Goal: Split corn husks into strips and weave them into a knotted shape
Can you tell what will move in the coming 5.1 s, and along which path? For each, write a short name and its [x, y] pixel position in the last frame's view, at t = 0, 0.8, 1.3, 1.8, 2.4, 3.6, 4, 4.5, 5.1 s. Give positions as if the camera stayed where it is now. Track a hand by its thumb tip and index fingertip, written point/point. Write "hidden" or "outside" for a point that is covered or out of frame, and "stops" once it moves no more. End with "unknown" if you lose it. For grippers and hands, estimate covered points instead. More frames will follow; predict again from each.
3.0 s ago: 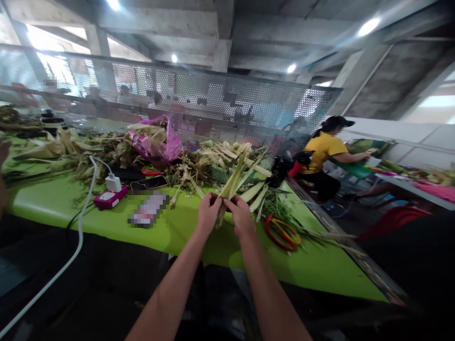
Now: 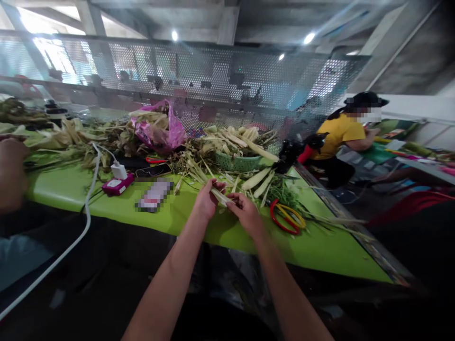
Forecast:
bunch of pale green corn husk strips: [215, 192] [218, 184] [223, 184] [222, 183] [223, 182] [232, 183] [225, 180] [215, 185] [224, 184]
left hand: [213, 179]/[215, 181] [228, 193]/[229, 183] [227, 194]/[232, 185] [229, 194]/[232, 191] [231, 198]/[234, 194] [232, 192]/[234, 186] [228, 185]/[234, 188] [221, 183]/[225, 185] [227, 187]/[230, 187]
right hand: [228, 202]/[228, 197] [234, 199]/[236, 201] [235, 200]/[237, 201] [236, 197]/[234, 204] [242, 195]/[235, 199] [234, 199]/[229, 198] [231, 202]/[230, 202] [249, 201]/[252, 205] [231, 191]/[231, 193]

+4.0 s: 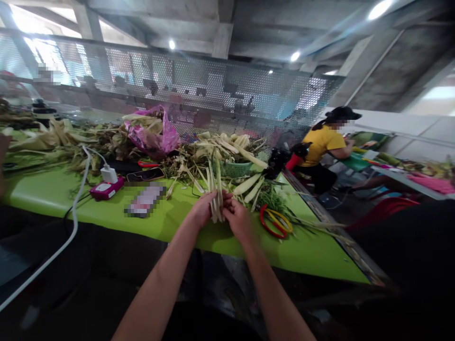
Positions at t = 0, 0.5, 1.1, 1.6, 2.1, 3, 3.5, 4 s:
bunch of pale green corn husk strips: [216, 186] [206, 190] [215, 189] [212, 192] [218, 186] [213, 190] [216, 183] [230, 179]
left hand: [219, 191]/[225, 193] [212, 188]/[216, 190] [218, 192]/[222, 192] [218, 190]/[220, 192] [217, 190]/[221, 189] [214, 187]/[226, 190] [212, 184]/[229, 188] [217, 187]/[227, 188]
right hand: [221, 207]/[221, 207] [240, 206]/[243, 210] [222, 197]/[222, 199] [221, 202]/[223, 201] [222, 200]/[223, 203] [217, 205]/[217, 205] [220, 204]/[221, 203] [224, 202]/[224, 198]

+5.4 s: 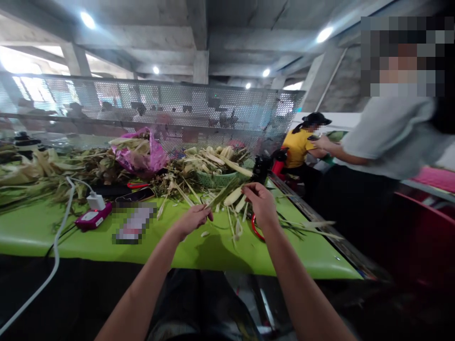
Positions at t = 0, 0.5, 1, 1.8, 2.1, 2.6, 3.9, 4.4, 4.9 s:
bunch of pale green corn husk strips: [222, 195] [213, 196] [218, 211] [221, 203] [221, 204] [218, 206] [237, 230] [206, 225] [203, 210]
left hand: [214, 207]/[211, 220] [209, 207]/[211, 214] [210, 224]/[212, 229] [208, 211]/[209, 222] stops
right hand: [243, 188]/[244, 190] [243, 199]/[241, 198] [230, 199]/[231, 197] [242, 194]/[242, 193] [255, 191]/[257, 188] [232, 203]/[228, 204] [254, 224]/[247, 220] [342, 215]/[340, 212] [350, 242]/[349, 240]

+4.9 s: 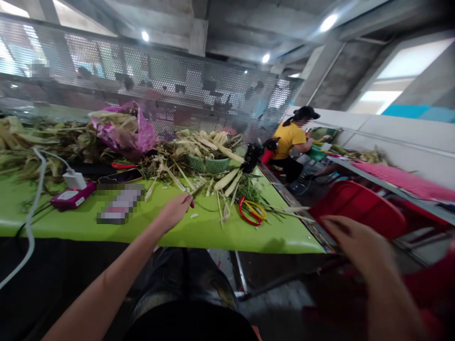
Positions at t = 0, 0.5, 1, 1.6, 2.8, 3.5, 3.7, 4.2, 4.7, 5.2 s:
bunch of pale green corn husk strips: [195, 192] [192, 185] [193, 183] [201, 175] [199, 174] [205, 175] [202, 174] [196, 171] [200, 174] [179, 173]
thin green tying strand: hidden hidden [246, 197] [236, 173] [212, 191] [216, 192] [200, 192] [205, 205] [221, 185] [223, 181]
left hand: [192, 197]/[193, 207] [191, 187]/[192, 198] [193, 187]/[193, 196] [201, 180]/[202, 189] [199, 180]/[200, 187] [207, 176]/[211, 181] [204, 174]/[210, 179] [197, 172]/[202, 177] [200, 177]/[203, 183] [180, 178]/[183, 185]
right hand: [324, 223]/[323, 222] [267, 222]/[259, 213] [247, 194]/[248, 195] [241, 172]/[243, 173] [218, 194]/[218, 191] [221, 194]/[221, 186] [200, 212]/[197, 200] [222, 259]/[213, 231] [234, 199]/[230, 187] [243, 181]/[243, 183]

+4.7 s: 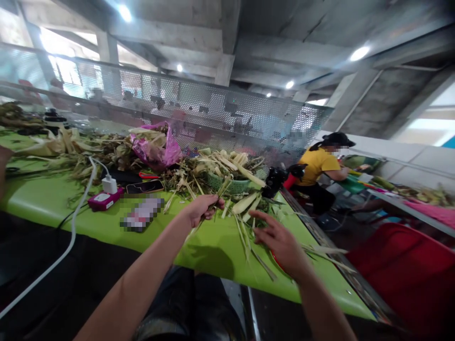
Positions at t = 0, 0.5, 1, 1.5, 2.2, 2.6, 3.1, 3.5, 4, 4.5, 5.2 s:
bunch of pale green corn husk strips: [219, 193] [199, 189] [219, 199] [205, 195] [229, 201] [220, 202] [211, 198] [215, 202] [215, 199] [219, 201] [224, 214]
thin green tying strand: [240, 208] [243, 204] [222, 211] [231, 211] [240, 207] [235, 208] [223, 213] [213, 218] [231, 235] [221, 218] [230, 216]
left hand: [219, 197]/[222, 204] [200, 195]/[201, 202] [219, 203]/[220, 211] [206, 199]/[206, 206] [230, 204]/[231, 213] [220, 206]/[220, 214] [210, 202]/[211, 210] [216, 205]/[214, 212] [216, 204]/[216, 209] [219, 205]/[218, 214] [214, 222]/[219, 228]
right hand: [255, 226]/[250, 212] [265, 207]/[263, 209] [223, 215]/[223, 208] [254, 208]/[247, 216] [250, 195]/[247, 205] [260, 199]/[261, 211] [312, 309]/[309, 301] [219, 225]/[213, 217] [243, 247]/[247, 259] [221, 222]/[223, 218] [234, 215]/[234, 216]

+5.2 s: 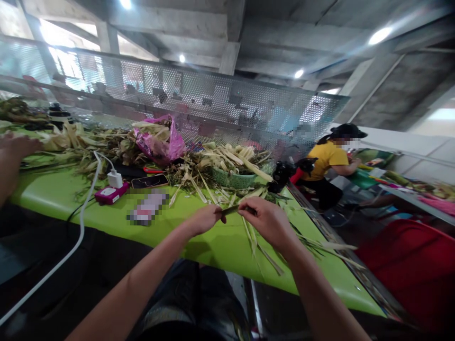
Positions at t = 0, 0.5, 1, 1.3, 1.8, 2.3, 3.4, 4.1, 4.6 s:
bunch of pale green corn husk strips: [230, 209] [242, 221] [229, 202] [229, 207] [231, 211] [221, 203] [225, 204] [225, 206] [243, 232]
thin green tying strand: [237, 212] [236, 220] [229, 217] [228, 217] [235, 219] [226, 214] [238, 210] [226, 223] [237, 220]
left hand: [220, 217]/[225, 224] [238, 225]/[240, 235] [223, 209]/[223, 212] [221, 211]/[222, 215] [222, 212]/[226, 220] [223, 206]/[224, 213] [224, 210]/[226, 215] [222, 210]/[223, 214] [238, 231]/[239, 236]
right hand: [241, 211]/[240, 212] [239, 214]/[238, 217] [232, 219]/[232, 221] [230, 220]/[228, 220] [240, 213]/[240, 214] [233, 219]/[231, 216] [245, 210]/[245, 213] [230, 223]/[225, 223] [241, 218]/[238, 220]

